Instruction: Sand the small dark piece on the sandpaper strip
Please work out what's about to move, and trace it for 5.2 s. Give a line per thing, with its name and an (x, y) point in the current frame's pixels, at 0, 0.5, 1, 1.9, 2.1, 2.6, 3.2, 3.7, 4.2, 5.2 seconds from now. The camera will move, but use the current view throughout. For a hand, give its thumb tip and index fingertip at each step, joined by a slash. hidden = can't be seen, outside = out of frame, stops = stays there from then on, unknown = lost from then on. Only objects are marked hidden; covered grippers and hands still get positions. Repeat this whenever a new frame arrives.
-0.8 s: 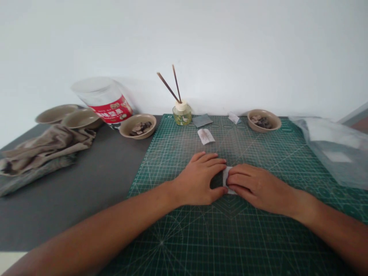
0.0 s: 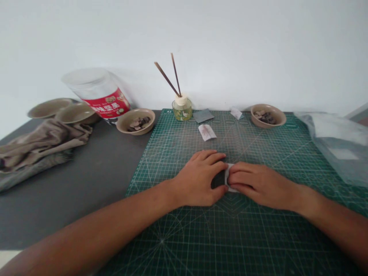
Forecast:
small dark piece: (229, 180) (228, 168) (228, 177) (233, 175) (229, 182) (229, 169) (233, 186) (228, 173) (231, 169) (233, 180)
right hand: (232, 182)/(229, 187) (233, 176)/(229, 181) (232, 180)/(231, 184) (235, 179)/(233, 182) (233, 185)/(231, 188) (233, 175)/(232, 179) (234, 187)/(234, 190) (234, 177)/(231, 181) (236, 175)/(233, 178) (237, 183)/(237, 187)

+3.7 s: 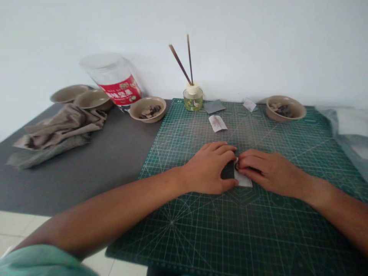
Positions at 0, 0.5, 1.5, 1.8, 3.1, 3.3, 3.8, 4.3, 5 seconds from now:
small dark piece: (237, 166) (241, 161) (243, 173) (247, 173) (240, 175) (241, 159) (246, 168) (241, 176) (243, 170)
right hand: (244, 170)/(240, 173) (246, 168)/(242, 170) (247, 175)/(246, 180) (248, 175)/(246, 180) (243, 176)/(242, 181) (244, 163)/(243, 166) (246, 172)/(247, 176) (246, 176)/(245, 181) (245, 172)/(243, 174)

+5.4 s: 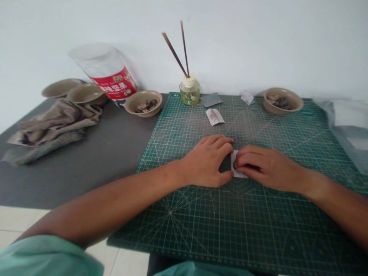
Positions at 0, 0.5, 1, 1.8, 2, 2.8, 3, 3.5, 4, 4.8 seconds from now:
small dark piece: (236, 166) (234, 155) (238, 156) (239, 158) (235, 161) (235, 158) (240, 156) (243, 165) (240, 168) (239, 166)
right hand: (239, 165)/(238, 168) (239, 159)/(238, 161) (240, 160)/(238, 161) (243, 164)/(239, 165) (240, 163)/(236, 164) (240, 162)/(236, 165) (242, 160)/(240, 162) (245, 168)/(246, 172) stops

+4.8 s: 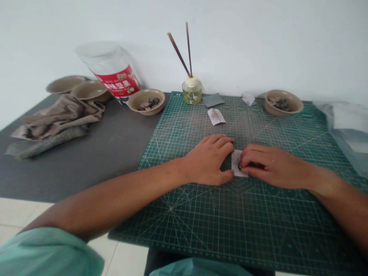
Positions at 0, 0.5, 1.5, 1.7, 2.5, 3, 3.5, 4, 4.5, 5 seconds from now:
small dark piece: (240, 166) (240, 166) (236, 155) (244, 160) (241, 153) (240, 164) (237, 165) (240, 154) (243, 161) (239, 164)
right hand: (241, 168)/(244, 171) (241, 169)/(242, 172) (240, 159)/(237, 161) (244, 164)/(244, 168) (243, 157)/(240, 160) (243, 167)/(240, 172) (242, 166)/(238, 170) (244, 160)/(241, 161) (245, 165)/(243, 168) (243, 163)/(242, 168)

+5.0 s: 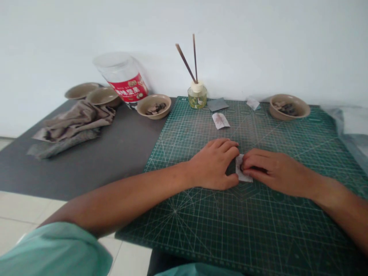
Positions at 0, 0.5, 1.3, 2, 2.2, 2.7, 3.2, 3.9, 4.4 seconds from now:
small dark piece: (243, 168) (243, 155) (244, 154) (237, 161) (242, 166) (243, 172) (240, 163) (248, 174) (239, 165)
right hand: (247, 167)/(246, 172) (246, 161)/(245, 165) (247, 160)/(245, 162) (241, 167)/(239, 170) (243, 169)/(243, 173) (245, 173)/(245, 179) (245, 166)/(242, 170) (248, 175)/(249, 179) (244, 168)/(241, 173)

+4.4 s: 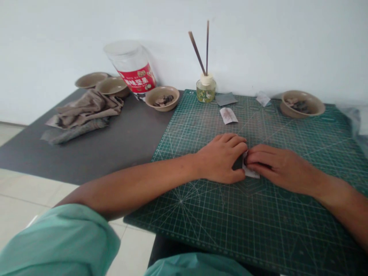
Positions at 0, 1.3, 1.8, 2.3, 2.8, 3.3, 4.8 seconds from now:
small dark piece: (246, 161) (248, 154) (251, 160) (251, 164) (245, 160) (252, 154) (248, 154)

